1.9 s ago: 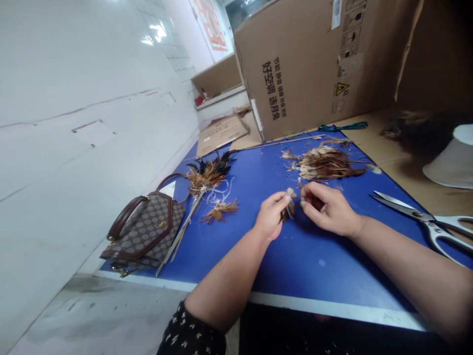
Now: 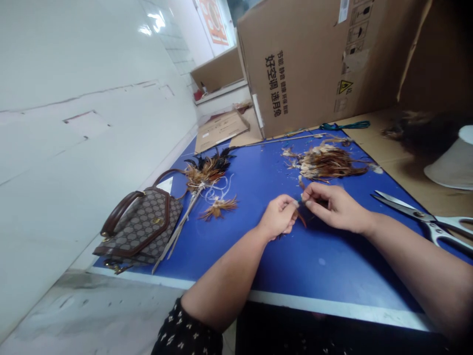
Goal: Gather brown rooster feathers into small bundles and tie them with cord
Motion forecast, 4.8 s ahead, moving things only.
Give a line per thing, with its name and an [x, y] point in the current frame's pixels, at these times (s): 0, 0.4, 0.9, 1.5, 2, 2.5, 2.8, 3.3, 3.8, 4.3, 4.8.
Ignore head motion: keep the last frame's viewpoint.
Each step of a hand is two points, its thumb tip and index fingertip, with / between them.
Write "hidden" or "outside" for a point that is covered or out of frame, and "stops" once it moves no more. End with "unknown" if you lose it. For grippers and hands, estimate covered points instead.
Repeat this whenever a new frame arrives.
dark brown feather bundle: [297, 211] [305, 227] [289, 219] [291, 211] [295, 212] [295, 210] [297, 208] [300, 210] [302, 207] [301, 210] [301, 213]
teal cord piece: hidden hidden [288, 182] [274, 191] [279, 199] [273, 211] [277, 222] [283, 226] stops
left hand: [303, 201]/[297, 206] [315, 224]/[308, 228] [305, 200]/[298, 207] [301, 199]/[296, 201] [302, 201]/[298, 203] [301, 200]/[299, 202] [297, 201]/[302, 199] [302, 204]/[306, 201] [300, 204]/[305, 204] [300, 203]/[304, 202] [300, 206]/[303, 206]
right hand: [306, 208]/[306, 205] [309, 212]/[306, 211] [312, 194]/[307, 191] [304, 205]/[303, 209] [301, 205]/[301, 203] [300, 204]/[303, 203] [301, 202]/[302, 201] [304, 206]/[304, 206] [308, 197]/[310, 200] [303, 206]/[303, 206] [302, 208]/[307, 209]

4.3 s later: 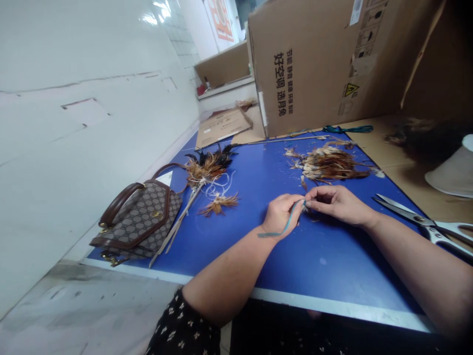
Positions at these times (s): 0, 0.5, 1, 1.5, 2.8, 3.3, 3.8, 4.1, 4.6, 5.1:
dark brown feather bundle: [304, 209] [303, 213] [303, 211] [301, 214] [295, 219] [293, 218] [293, 216] [295, 216] [298, 214] [299, 213]
teal cord piece: [286, 226] [284, 223] [292, 227] [290, 224] [272, 208] [273, 204] [272, 204] [272, 210] [287, 222] [288, 221]
left hand: [304, 203]/[308, 202] [303, 205]/[306, 205] [299, 203]/[302, 200] [302, 205]/[307, 203] [307, 206]/[300, 208] [306, 204]/[300, 208] [304, 203]/[298, 205] [304, 202]/[298, 203] [298, 199]/[302, 200] [302, 200]/[307, 201]

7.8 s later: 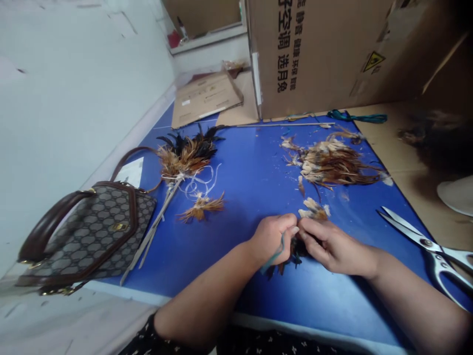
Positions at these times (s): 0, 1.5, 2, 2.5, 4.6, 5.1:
dark brown feather bundle: [292, 251] [295, 229] [293, 227] [295, 225] [290, 227] [293, 227]
teal cord piece: [278, 251] [259, 235] [285, 233] [278, 231] [269, 227] [280, 236]
white-handled scissors: [432, 248] [432, 248] [427, 255] [420, 263] hidden [454, 278]
left hand: [295, 232]/[287, 238] [303, 220]/[299, 214] [297, 223]/[301, 216] [291, 210]/[286, 220] [286, 202]/[281, 211] [298, 220]/[299, 218]
right hand: [303, 240]/[311, 246] [341, 221]/[333, 211] unknown

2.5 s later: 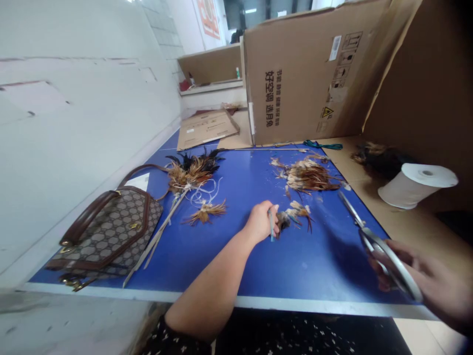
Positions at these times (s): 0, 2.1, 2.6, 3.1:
left hand: [280, 207]/[277, 216] [276, 199]/[273, 208] [285, 210]/[286, 211] [308, 248]/[323, 248]

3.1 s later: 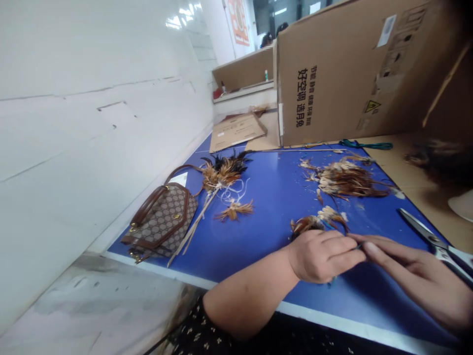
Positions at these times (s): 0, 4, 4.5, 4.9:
left hand: [347, 261]/[366, 264] [241, 161]/[240, 157] [320, 221]/[322, 216] [336, 213]/[337, 205]
right hand: [355, 252]/[351, 249] [344, 219]/[342, 216] unknown

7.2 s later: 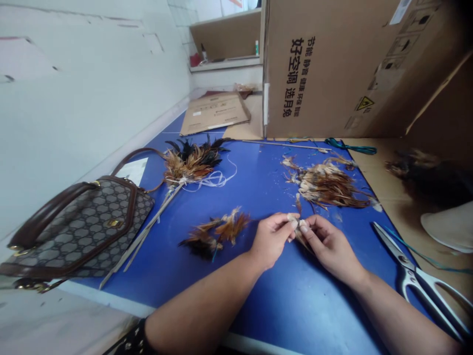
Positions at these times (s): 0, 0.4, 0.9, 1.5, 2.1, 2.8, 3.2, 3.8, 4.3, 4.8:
small bunch of cream-tipped brown feathers: [300, 228] [300, 231] [298, 224] [300, 233] [296, 223] [296, 247] [297, 251] [276, 224] [282, 229] [287, 227]
left hand: [300, 223]/[300, 217] [298, 221]/[300, 223] [288, 212]/[289, 215] [302, 226]/[304, 236] [283, 210]/[287, 209] [309, 237]/[303, 245] [311, 242]/[304, 250] [285, 208]/[287, 213] [289, 214]/[290, 216] [294, 219]/[298, 225]
right hand: [300, 227]/[302, 234] [300, 230]/[299, 234] [310, 220]/[306, 225] [303, 228]/[299, 215] [309, 228]/[301, 209] [308, 237]/[300, 227] [308, 234]/[307, 242] [297, 209]/[298, 212] [289, 230]/[289, 231] [293, 228]/[294, 240]

